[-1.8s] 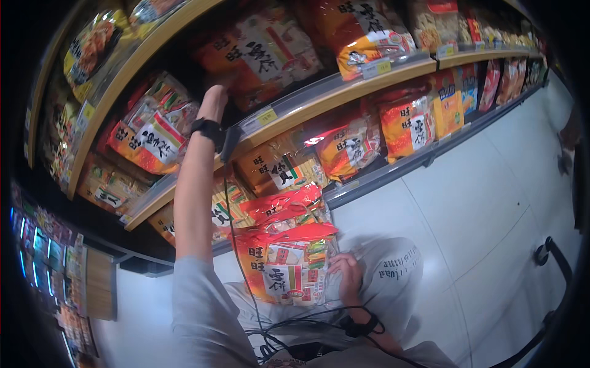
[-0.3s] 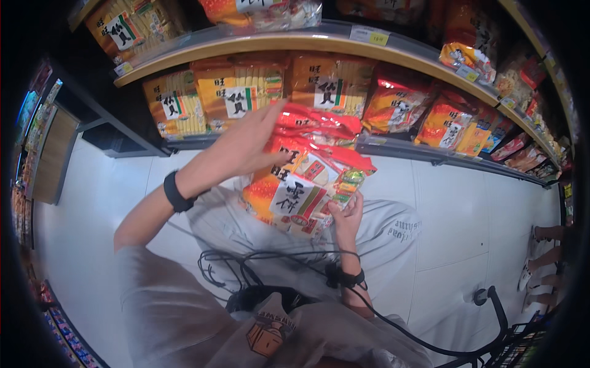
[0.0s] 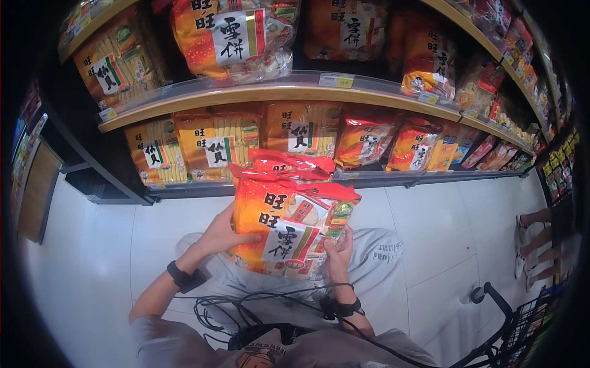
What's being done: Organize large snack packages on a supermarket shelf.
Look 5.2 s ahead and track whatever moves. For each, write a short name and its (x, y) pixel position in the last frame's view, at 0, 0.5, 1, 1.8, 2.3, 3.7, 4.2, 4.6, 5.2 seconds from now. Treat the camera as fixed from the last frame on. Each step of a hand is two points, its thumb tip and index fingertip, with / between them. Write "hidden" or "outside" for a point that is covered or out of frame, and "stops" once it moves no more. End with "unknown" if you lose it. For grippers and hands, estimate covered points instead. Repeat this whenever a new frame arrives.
large red-orange snow rice cracker bag: (290, 228) (384, 131) (401, 45) (364, 35) (372, 39) (360, 45) (360, 45) (360, 45) hidden
large red-orange snow rice cracker bag: (290, 169) (290, 169) (282, 210) (283, 210) (283, 212) (283, 214) (287, 207) (315, 206) (387, 25)
large red-orange snow rice cracker bag: hidden hidden (295, 166) (295, 166) (295, 166) (295, 166) (295, 166) (295, 166) (294, 205)
left hand: (259, 237)/(252, 202) (332, 155)/(316, 104) (361, 1)/(362, 11) (329, 29)/(327, 27) (337, 26)/(334, 35) (325, 140)/(327, 115) (266, 212)/(255, 192) (298, 235)/(291, 203) (386, 31)/(374, 9)
right hand: (326, 239)/(341, 223) (360, 236)/(359, 217) (349, 237)/(346, 224) (341, 236)/(334, 230) (341, 238)/(334, 232) (310, 235)/(330, 217) (309, 221)/(329, 205) (334, 225)/(354, 212) (353, 232)/(350, 217)

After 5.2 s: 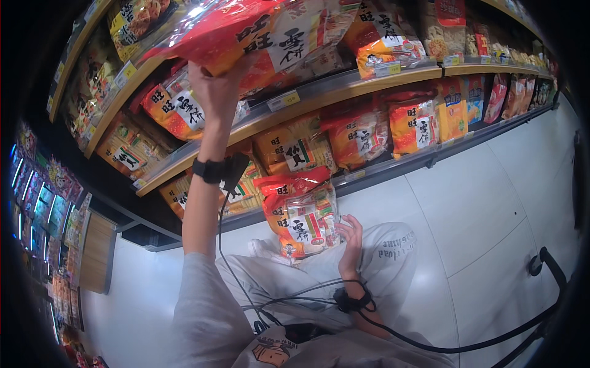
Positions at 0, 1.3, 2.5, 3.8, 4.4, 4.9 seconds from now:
large red-orange snow rice cracker bag: (272, 39) (304, 66) (299, 48) stops
large red-orange snow rice cracker bag: (301, 218) (302, 219) (310, 220) (302, 207) (310, 228) (295, 248)
left hand: (253, 56)/(232, 47) (265, 56)/(246, 57) (272, 199)/(260, 192) (244, 192)/(255, 188) (273, 229)/(263, 196) (252, 231)/(255, 224)
right hand: (354, 231)/(350, 217) (340, 229)/(340, 222) (323, 194)/(341, 189) (293, 217)/(306, 176) (329, 230)/(351, 205) (318, 254)/(329, 225)

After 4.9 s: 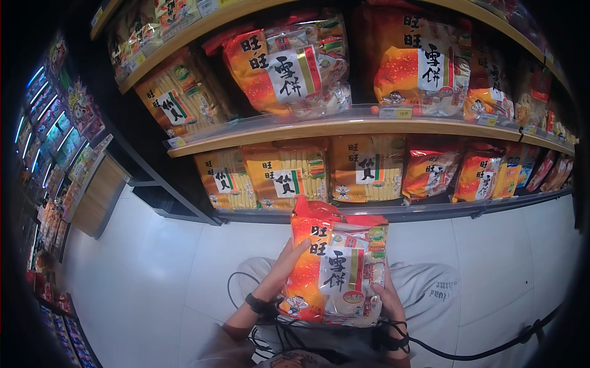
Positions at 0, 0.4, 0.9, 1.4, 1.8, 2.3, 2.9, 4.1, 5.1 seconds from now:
large red-orange snow rice cracker bag: (337, 269) (337, 274) (332, 278) (331, 278) (330, 278) (332, 279) (332, 279) (280, 89) (308, 62)
large red-orange snow rice cracker bag: (315, 208) (315, 208) (315, 208) (315, 208) (315, 208) (315, 208) (315, 208) (337, 263) (337, 267)
large red-orange snow rice cracker bag: (288, 70) (288, 70) (288, 70) (286, 71) (290, 61) (313, 58) (309, 58) hidden hidden
left hand: (308, 242)/(309, 234) (311, 253)/(308, 240) (287, 237)/(278, 215) (261, 86)/(240, 75) (268, 79)/(264, 76) (290, 70)/(286, 61) (300, 267)/(292, 237) (246, 140)/(222, 112) (263, 72)/(271, 77)
right hand: (373, 285)/(384, 256) (372, 283)/(376, 265) (368, 289)/(376, 264) (367, 291)/(376, 265) (365, 289)/(374, 264) (366, 289)/(375, 265) (369, 291)/(377, 266) (360, 281)/(364, 267) (362, 281)/(365, 266)

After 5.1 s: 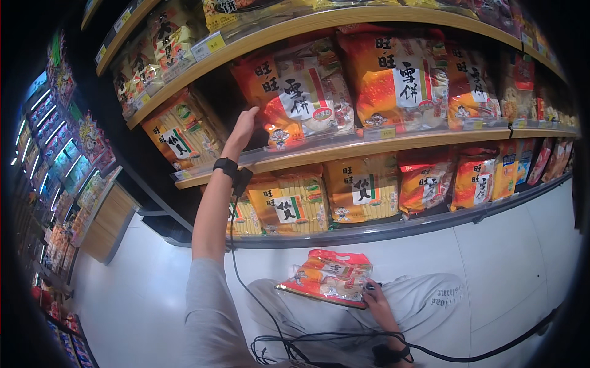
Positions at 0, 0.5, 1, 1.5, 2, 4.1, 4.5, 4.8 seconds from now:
large red-orange snow rice cracker bag: (330, 278) (329, 278) (328, 277) (331, 276) (333, 276) (256, 119) (273, 91) (284, 98)
left hand: (259, 106)/(267, 109) (258, 130)/(246, 121) (291, 117)/(274, 123) (283, 110)/(276, 101) (287, 110)/(280, 102) (228, 180)/(216, 153) (247, 112)/(239, 98) (257, 104)/(258, 103)
right hand: (366, 295)/(368, 281) (366, 290)/(370, 280) (358, 288)/(372, 277) (353, 290)/(371, 278) (354, 290)/(370, 277) (374, 296)/(387, 272) (374, 293)/(380, 276) (371, 295)/(378, 277)

